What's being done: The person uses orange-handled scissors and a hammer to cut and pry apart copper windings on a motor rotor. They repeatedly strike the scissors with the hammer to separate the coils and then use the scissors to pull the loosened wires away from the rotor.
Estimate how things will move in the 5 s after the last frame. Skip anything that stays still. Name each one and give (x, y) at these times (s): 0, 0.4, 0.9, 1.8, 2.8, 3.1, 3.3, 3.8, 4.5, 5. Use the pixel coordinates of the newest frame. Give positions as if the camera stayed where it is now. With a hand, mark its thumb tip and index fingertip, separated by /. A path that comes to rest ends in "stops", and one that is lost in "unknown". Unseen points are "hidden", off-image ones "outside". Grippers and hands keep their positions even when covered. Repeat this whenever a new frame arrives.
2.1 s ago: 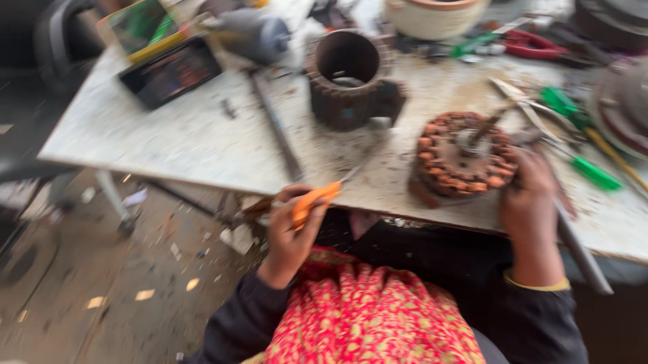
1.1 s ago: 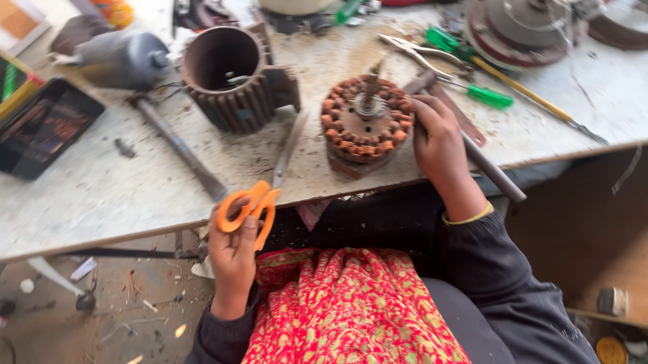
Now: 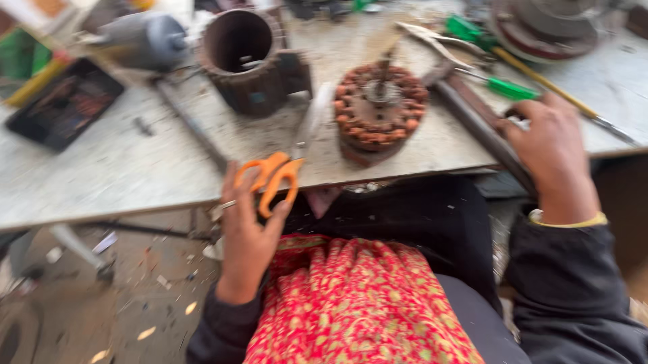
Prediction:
claw hammer: (478, 128) (478, 128) (478, 128) (478, 128) (465, 114) (464, 115) (470, 114) (477, 132) (456, 144) (393, 148)
rusty flat metal file: (475, 105) (482, 105) (444, 117) (318, 157) (343, 139) (327, 150) (321, 151) (336, 137) (330, 140) (316, 150)
left hand: (284, 201)/(253, 168) (291, 201)/(260, 169) (276, 202)/(263, 179) (311, 182)/(314, 159) (327, 161)/(321, 149) (322, 161)/(313, 153) (317, 159)/(314, 151) (320, 156)/(318, 145) (319, 163)/(320, 149) (318, 162)/(318, 148)
right hand: (500, 127)/(516, 120) (496, 134)/(513, 131) (500, 136)/(507, 128) (438, 169)/(448, 146) (471, 142)/(480, 120) (481, 138)/(488, 116) (487, 138)/(495, 113) (473, 167)/(479, 137) (455, 182)/(469, 136) (429, 186)/(420, 155)

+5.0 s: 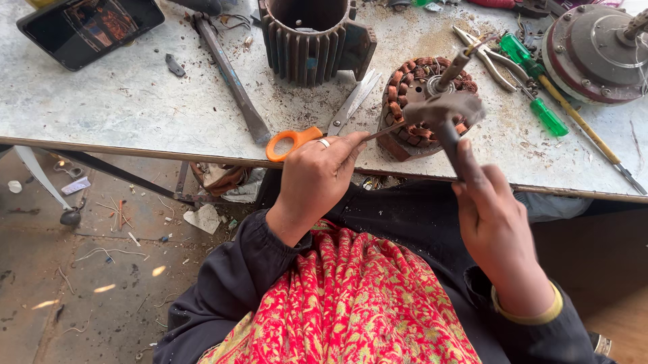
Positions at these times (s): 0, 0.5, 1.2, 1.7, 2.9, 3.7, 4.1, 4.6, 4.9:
claw hammer: (453, 147) (470, 140) (474, 144) (459, 144) (465, 142) (539, 133) (510, 139) (506, 147) (506, 147)
rusty flat metal file: (387, 130) (390, 129) (392, 128) (390, 130) (396, 129) (380, 126) (386, 193) (404, 221) (498, 131)
left hand: (360, 147)/(364, 134) (357, 145)/(362, 131) (356, 145)/(363, 131) (359, 145)/(363, 133) (360, 146)/(362, 137) (326, 145)/(326, 134) (349, 200)/(350, 189) (368, 220)/(372, 206) (348, 197)/(338, 155)
right hand: (467, 194)/(469, 161) (480, 183)/(498, 140) (473, 174)/(496, 128) (465, 193)/(467, 156) (474, 190)/(484, 156) (524, 174)/(553, 137) (498, 187)/(507, 158) (457, 231)/(449, 204) (495, 198)/(494, 185)

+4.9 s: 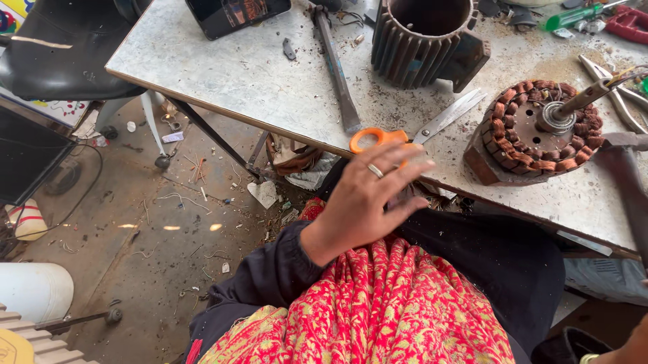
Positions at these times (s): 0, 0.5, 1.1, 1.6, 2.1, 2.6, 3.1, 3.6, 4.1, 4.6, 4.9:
orange-handled scissors: (420, 138) (430, 148) (451, 155) (457, 170) (458, 190) (412, 204) (434, 235) (475, 241) (528, 226) (522, 226) (539, 226)
left hand: (427, 206)/(430, 162) (417, 203)/(422, 177) (414, 192)/(413, 171) (422, 216)/(421, 204) (427, 216)/(425, 188) (423, 207)/(428, 197) (444, 243)/(453, 235) (487, 254)/(494, 244) (416, 173)/(404, 133) (413, 168)/(400, 128) (474, 151)/(470, 91)
right hand: (593, 251)/(595, 236) (520, 234)/(521, 223) (461, 218)/(440, 199) (460, 216)/(445, 196) (440, 239)/(444, 207) (463, 233)/(477, 208) (472, 265)/(453, 253) (476, 308)/(448, 281) (487, 270)/(484, 249) (487, 272)/(485, 255) (515, 277)/(505, 262)

